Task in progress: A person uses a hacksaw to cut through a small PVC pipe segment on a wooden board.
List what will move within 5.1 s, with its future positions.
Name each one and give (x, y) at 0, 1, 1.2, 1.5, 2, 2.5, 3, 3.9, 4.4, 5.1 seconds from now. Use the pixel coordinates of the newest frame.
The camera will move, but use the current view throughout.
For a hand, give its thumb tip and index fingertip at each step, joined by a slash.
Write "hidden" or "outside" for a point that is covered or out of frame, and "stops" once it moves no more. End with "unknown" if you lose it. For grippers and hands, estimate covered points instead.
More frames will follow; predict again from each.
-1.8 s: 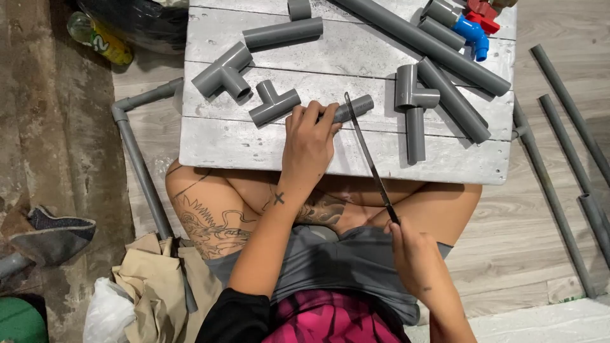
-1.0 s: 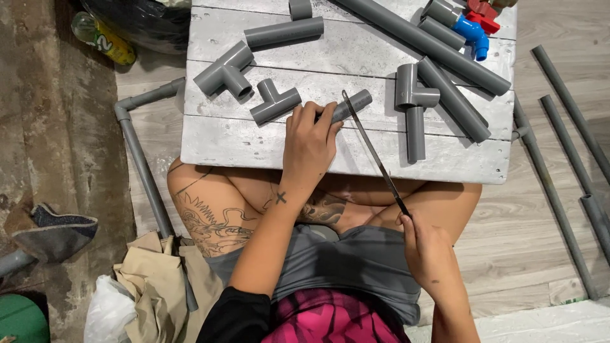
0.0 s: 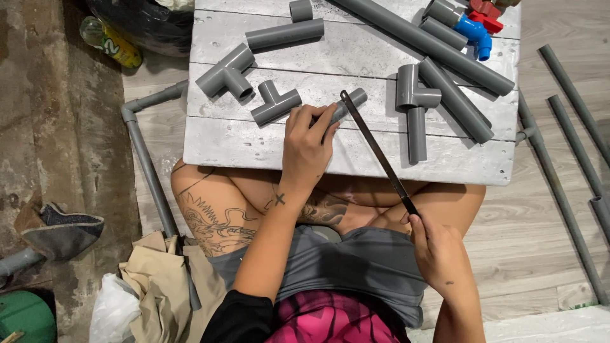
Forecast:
hacksaw blade with black taped handle: (380, 156) (389, 135) (385, 139) (382, 140) (373, 149) (375, 177) (408, 165) (409, 154) (398, 155) (453, 137)
short gray PVC pipe with a saw groove: (343, 108) (355, 111) (355, 111) (355, 111) (355, 111) (355, 111) (355, 111) (350, 103) (358, 111) (354, 119)
left hand: (334, 125)/(336, 105) (396, 200)/(397, 191) (398, 198)/(401, 192) (401, 205)/(408, 197) (390, 177)/(394, 175) (344, 128)/(349, 129) (277, 111)/(293, 88) (333, 120)/(335, 97) (347, 128)/(343, 109) (344, 140)/(339, 119)
right hand: (412, 220)/(406, 222) (411, 215)/(398, 226) (407, 217)/(394, 227) (405, 216)/(393, 227) (400, 222)/(390, 233) (414, 236)/(409, 251) (435, 228)/(427, 242) (433, 219)/(422, 227) (421, 222)/(412, 228) (445, 212)/(432, 215)

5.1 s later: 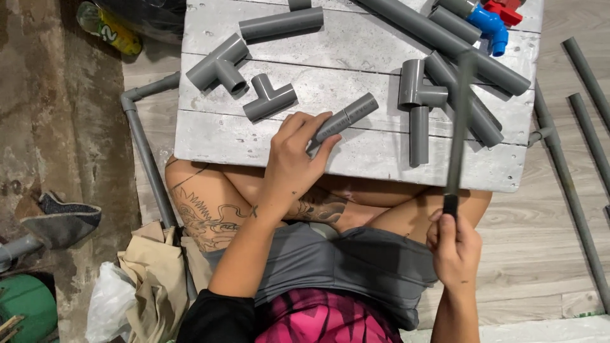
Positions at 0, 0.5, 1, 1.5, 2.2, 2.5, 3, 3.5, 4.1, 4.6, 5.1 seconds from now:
hacksaw blade with black taped handle: (459, 136) (396, 195) (440, 154) (367, 143) (350, 133) (348, 136) (370, 114) (352, 92) stops
short gray PVC pipe with a saw groove: (347, 117) (342, 123) (341, 121) (346, 121) (341, 117) (338, 117) (334, 133) (340, 159) (355, 178) (354, 127) (358, 128)
left hand: (338, 138)/(332, 115) (335, 139)/(331, 116) (334, 139)/(331, 115) (335, 137)/(333, 116) (335, 132)/(330, 116) (332, 129)/(325, 111) (319, 138)/(325, 135) (320, 161)/(329, 159) (336, 183)/(336, 167) (336, 102)/(327, 126) (340, 99)/(334, 121)
right hand: (446, 216)/(431, 218) (393, 221)/(391, 223) (406, 224)/(399, 230) (384, 216)/(378, 209) (377, 204)/(375, 210) (381, 208)/(377, 209) (394, 191)/(396, 168) (370, 173)/(401, 135) (375, 187)/(383, 181) (361, 134)/(379, 132) (364, 124)/(374, 132)

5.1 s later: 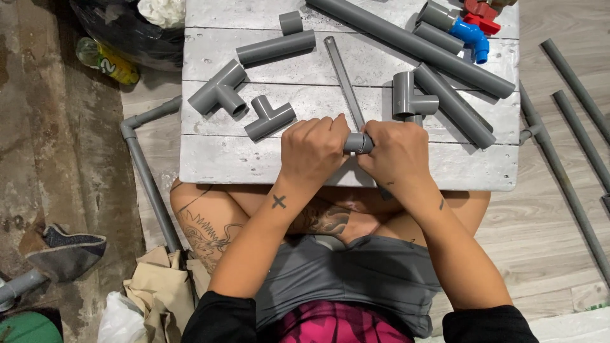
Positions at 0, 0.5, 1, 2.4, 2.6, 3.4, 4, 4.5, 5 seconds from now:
hacksaw blade with black taped handle: (356, 112) (356, 112) (356, 112) (363, 118) (368, 116) (353, 119) stops
short gray PVC pipe with a saw groove: (358, 143) (353, 135) (329, 133) (337, 141) (345, 141) (354, 138) stops
left hand: (339, 116)/(334, 137) (337, 151)/(345, 110) (257, 132)/(278, 146) (330, 155)/(335, 133) (336, 151)/(338, 134) (346, 149)/(343, 131) stops
right hand: (363, 137)/(372, 144) (363, 146)/(367, 127) (330, 139)/(331, 135) (390, 182)/(387, 154) (395, 182)/(393, 157) (381, 190)/(374, 167) (382, 192)/(375, 168) (384, 197)/(375, 173) (382, 200)/(377, 175)

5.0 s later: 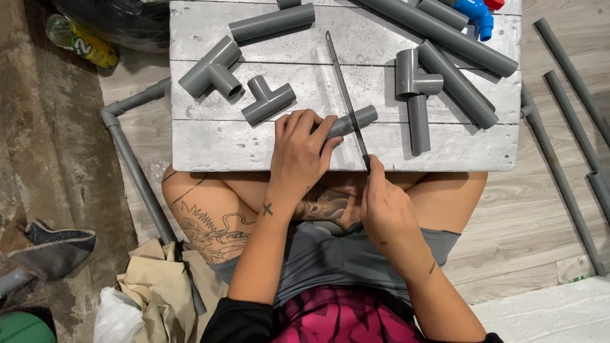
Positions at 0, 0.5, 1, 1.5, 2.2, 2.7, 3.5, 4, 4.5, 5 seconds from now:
hacksaw blade with black taped handle: (349, 105) (344, 99) (339, 98) (336, 97) (338, 95) stops
short gray PVC pipe with a saw groove: (349, 123) (347, 120) (343, 115) (341, 113) (343, 112) (344, 113) (342, 113) (342, 114) stops
left hand: (343, 134)/(335, 118) (342, 134)/(331, 117) (339, 130)/(329, 112) (337, 126)/(328, 110) (336, 124)/(329, 108) (334, 125)/(333, 107) (335, 123)/(329, 108) (336, 123)/(330, 110) stops
right hand: (376, 184)/(371, 160) (378, 182)/(371, 155) (377, 177)/(369, 152) (369, 170)/(359, 161) (364, 172)/(358, 166) (364, 176)/(359, 167) (362, 173)/(359, 164) (363, 172)/(359, 167) (366, 173)/(363, 170) (362, 167)/(362, 170)

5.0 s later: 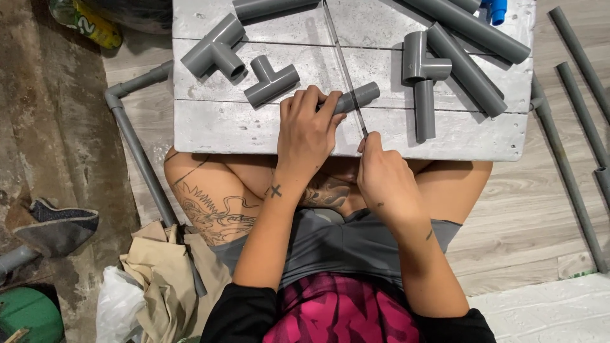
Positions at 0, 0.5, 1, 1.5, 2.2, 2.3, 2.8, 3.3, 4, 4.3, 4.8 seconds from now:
hacksaw blade with black taped handle: (347, 75) (348, 74) (350, 87) (353, 87) (373, 87) (371, 86) (358, 98) (351, 93) (352, 97) (352, 96) (344, 87)
right hand: (367, 153)/(366, 156) (368, 156)/(369, 160) (371, 162)/(370, 167) (367, 162)/(367, 165) (388, 162)/(384, 163) (401, 160)/(392, 157) (383, 161)/(385, 161) (371, 164)/(372, 169) (377, 169)/(374, 174) (370, 165)/(376, 172) (358, 153)/(362, 164)

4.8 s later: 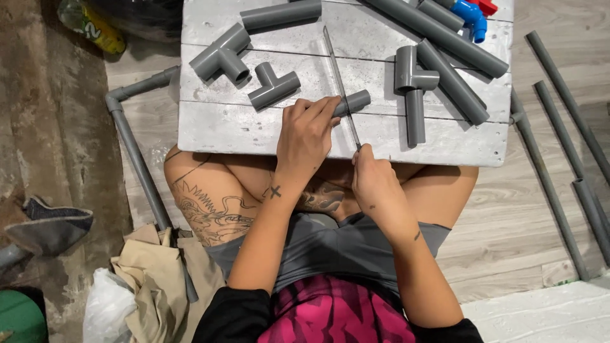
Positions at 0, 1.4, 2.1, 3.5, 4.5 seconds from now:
hacksaw blade with black taped handle: (344, 96) (344, 100) (346, 114) (342, 93) (351, 112)
left hand: (341, 116)/(341, 98) (343, 116)/(333, 99) (336, 110)/(330, 97) (347, 118)/(336, 106) (312, 155)/(309, 149)
right hand: (357, 158)/(361, 169) (368, 154)/(366, 159) (372, 182)/(371, 183) (363, 167)/(363, 167) (384, 169)/(384, 186)

